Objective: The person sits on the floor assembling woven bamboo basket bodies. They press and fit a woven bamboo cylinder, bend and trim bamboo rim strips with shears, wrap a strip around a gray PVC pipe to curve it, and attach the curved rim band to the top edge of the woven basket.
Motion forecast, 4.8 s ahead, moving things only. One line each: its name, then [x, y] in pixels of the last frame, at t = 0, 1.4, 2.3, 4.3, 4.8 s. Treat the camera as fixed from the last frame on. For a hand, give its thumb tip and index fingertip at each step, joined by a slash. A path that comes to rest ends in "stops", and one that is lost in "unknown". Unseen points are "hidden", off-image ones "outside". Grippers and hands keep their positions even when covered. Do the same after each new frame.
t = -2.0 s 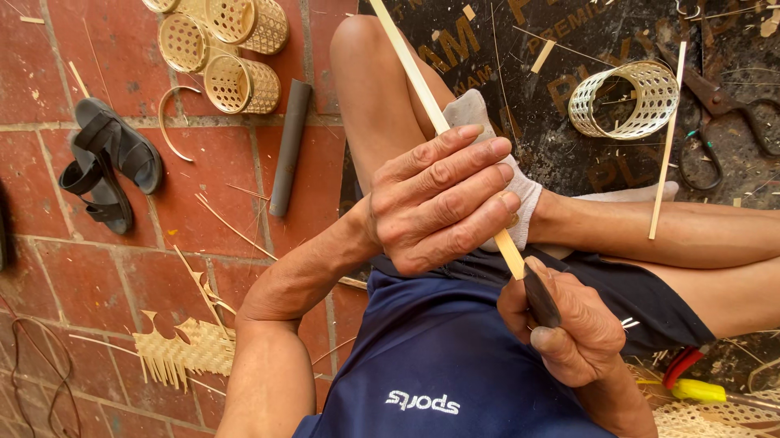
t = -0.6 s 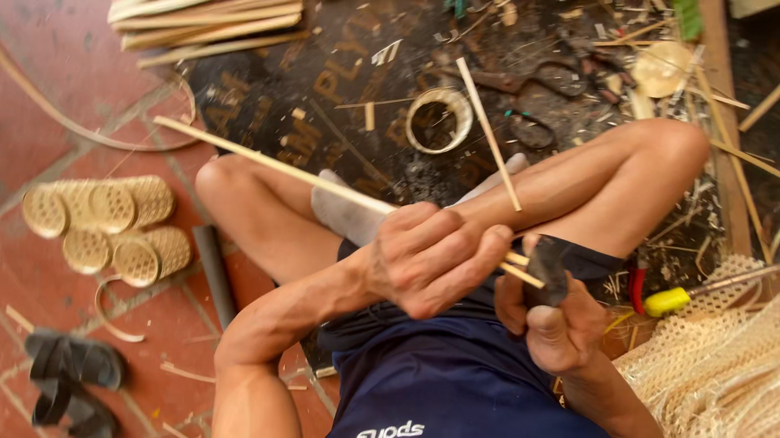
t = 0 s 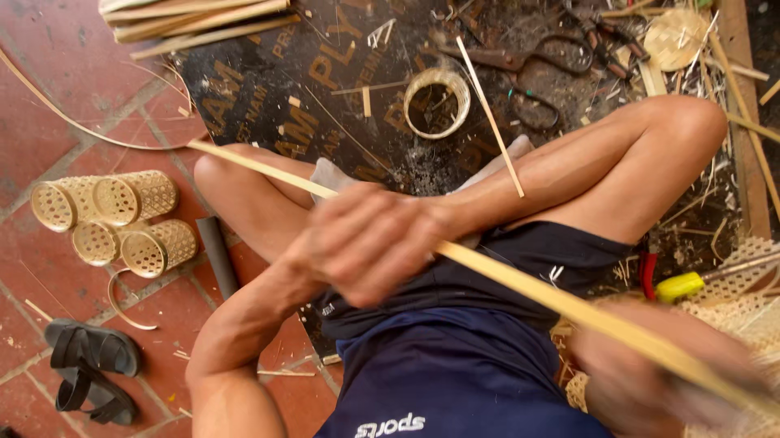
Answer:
red-handled knife: hidden [496, 297] outside hidden [556, 58]
long bamboo strip: [469, 258] [502, 310] [337, 90] outside [345, 19]
left hand: [481, 232]/[492, 209] [398, 224]/[404, 206] [335, 191]/[346, 176] outside [354, 18]/outside
right hand: [638, 351]/[574, 265] [506, 327]/[465, 272] [561, 42]/outside unknown

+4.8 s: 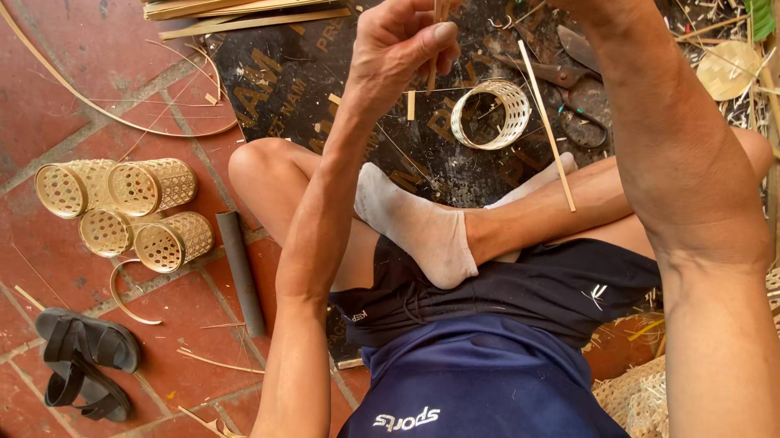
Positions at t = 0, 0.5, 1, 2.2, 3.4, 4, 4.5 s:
long bamboo strip: [436, 30] outside outside outside hidden [761, 135] [766, 217]
short bamboo strip: [547, 125] [547, 125] [531, 146] outside hidden [736, 190] [658, 222]
red-handled pruning shears: [675, 296] [675, 296] [675, 296] [675, 296] [675, 296] [675, 296] [643, 314]
left hand: [449, 31]/[462, 7] [424, 63]/[419, 59] [421, 75]/[421, 69] outside outside [653, 174]/[647, 177] [618, 216]/[602, 225]

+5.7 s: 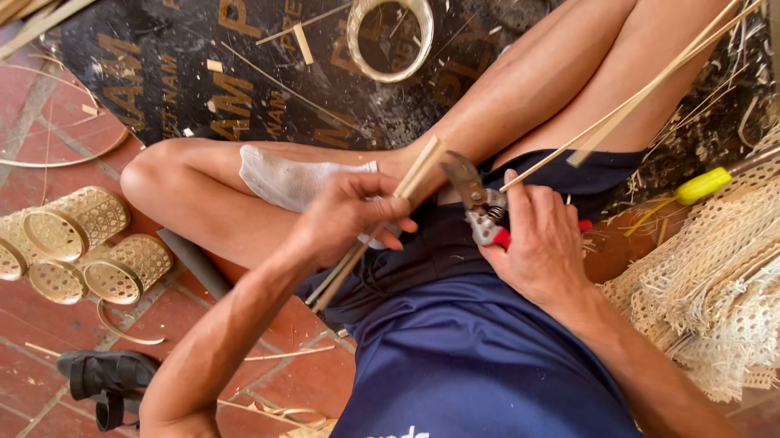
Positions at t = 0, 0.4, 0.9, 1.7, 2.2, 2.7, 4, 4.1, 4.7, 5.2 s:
long bamboo strip: [646, 91] [646, 91] [646, 91] [710, 27] outside outside [467, 76] [467, 80] [653, 118] [772, 208]
short bamboo strip: [372, 231] [415, 263] [681, 355] [700, 156] [455, 71] outside [385, 159] [387, 161] [475, 188] [600, 200]
red-handled pruning shears: [487, 213] [486, 200] [486, 200] [486, 200] [486, 200] [486, 200] [486, 200] [502, 240] [667, 239] [676, 249]
left hand: [403, 200]/[411, 201] [445, 239]/[454, 240] [379, 76]/[366, 37] [635, 118]/[627, 121] outside outside [421, 138]/[425, 139] [424, 139]/[429, 140] [511, 190]/[513, 187] [653, 215]/[642, 215]
right hand: [484, 235]/[510, 174] [462, 227]/[461, 229] [779, 319]/[750, 318] [752, 52]/[747, 71] outside [178, 8]/outside [530, 228]/[535, 177] [491, 266]/[519, 188] [612, 271]/[640, 216] [641, 268]/[678, 232]

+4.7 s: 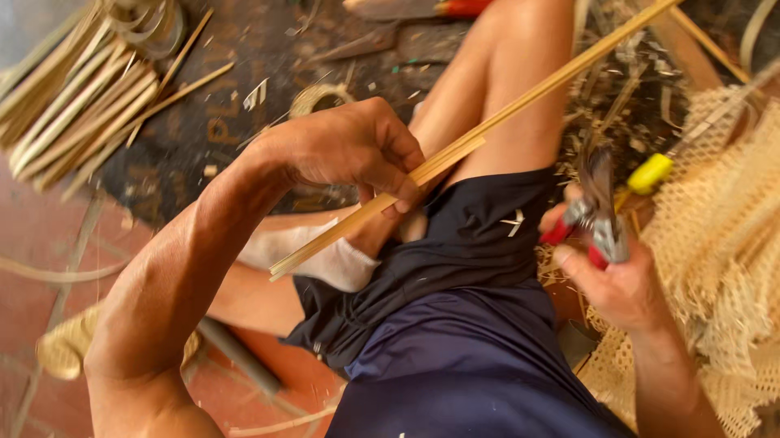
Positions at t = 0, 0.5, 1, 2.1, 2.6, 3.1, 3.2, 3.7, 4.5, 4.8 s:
long bamboo strip: [487, 125] [708, 173] hidden hidden hidden hidden hidden hidden hidden hidden
short bamboo strip: [378, 207] [493, 196] [515, 184] [493, 184] [518, 139] outside outside outside outside outside
red-handled pruning shears: [591, 219] [615, 227] [588, 214] [576, 189] stops
thin bamboo rim strip: hidden hidden hidden [262, 96] hidden hidden hidden [198, 144] [184, 121] [179, 120]
left hand: [404, 202]/[411, 200] [542, 199]/[538, 201] [552, 175]/[551, 179] [295, 80]/[293, 73] [178, 47]/[165, 53] [151, 150]/[146, 128] [154, 152]/[152, 137] [156, 180]/[155, 174] [160, 175]/[160, 176] [158, 172]/[157, 172]
right hand: [552, 258]/[559, 203] [586, 251]/[605, 211] [559, 234]/[573, 213] [548, 114]/[537, 121] [537, 77]/[532, 79] outside outside outside outside outside

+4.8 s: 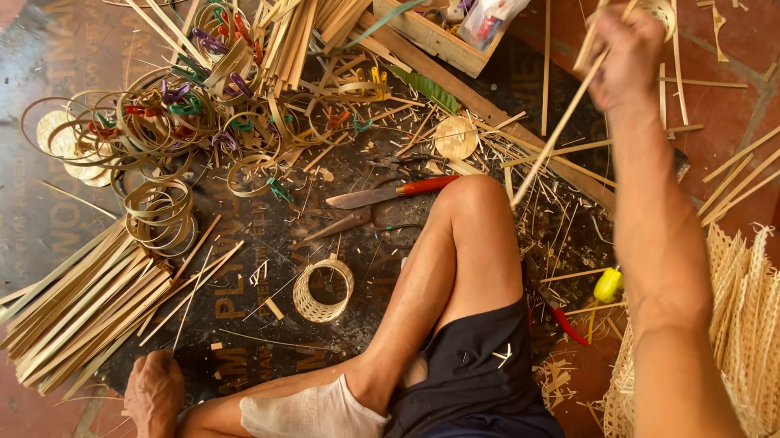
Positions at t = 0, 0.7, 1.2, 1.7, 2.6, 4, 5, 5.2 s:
gray PVC pipe: outside outside outside outside outside [275, 347] [312, 366] [315, 367]
thin bamboo rim strip: [193, 298] [182, 308] [290, 279] [165, 317] [273, 251] [399, 339] [430, 348] [389, 337]
left hand: [170, 352]/[169, 352] [171, 353]/[169, 352] [243, 338]/[239, 337] [220, 367]/[209, 369] [285, 352]/[287, 348] [275, 401]/[309, 366] [301, 426]/[337, 394] [311, 435]/[339, 398]
right hand: [595, 18]/[590, 32] [455, 54]/[438, 27] [376, 237]/[362, 235] [571, 31]/[574, 43] [399, 183]/[390, 185] [502, 311]/[501, 304] [514, 270]/[505, 274] [421, 227]/[416, 241]

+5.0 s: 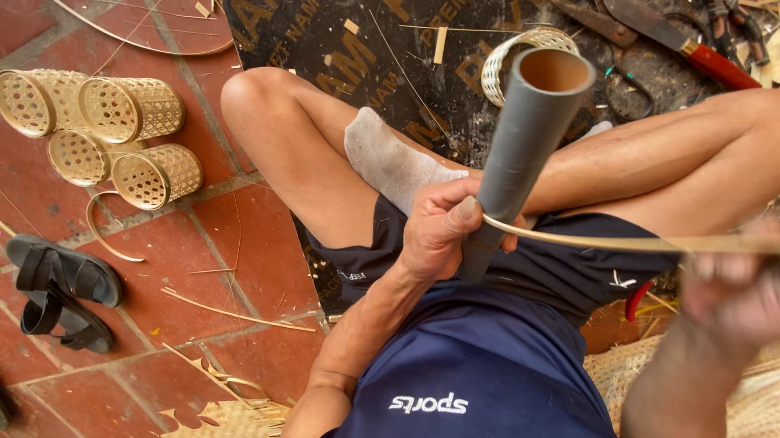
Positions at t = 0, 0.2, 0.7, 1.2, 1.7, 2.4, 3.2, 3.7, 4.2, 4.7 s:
gray PVC pipe: [518, 158] [532, 167] [605, 255] [538, 216] [224, 212] [285, 150] [460, 70] [485, 85] [527, 131] [498, 167]
thin bamboo rim strip: [622, 243] [583, 199] [502, 168] [544, 232] [427, 206] [322, 182] hidden hidden hidden hidden
thin bamboo rim strip: outside outside outside outside outside outside [658, 122] [625, 188] [594, 178] [565, 208]
left hand: [467, 203]/[504, 205] [479, 220]/[508, 209] [517, 269]/[533, 249] [523, 219]/[530, 195] [232, 193]/[238, 209] [276, 155]/[304, 125] [442, 100]/[477, 119] [450, 123]/[493, 145] [459, 175]/[505, 187] [490, 168]/[498, 130]
right hand: [749, 248]/[733, 244] [701, 124]/[683, 134] [432, 68]/[436, 101] [503, 132]/[519, 119] outside outside [736, 115]/[699, 131] outside [732, 97]/[715, 98] [472, 186]/[478, 141]

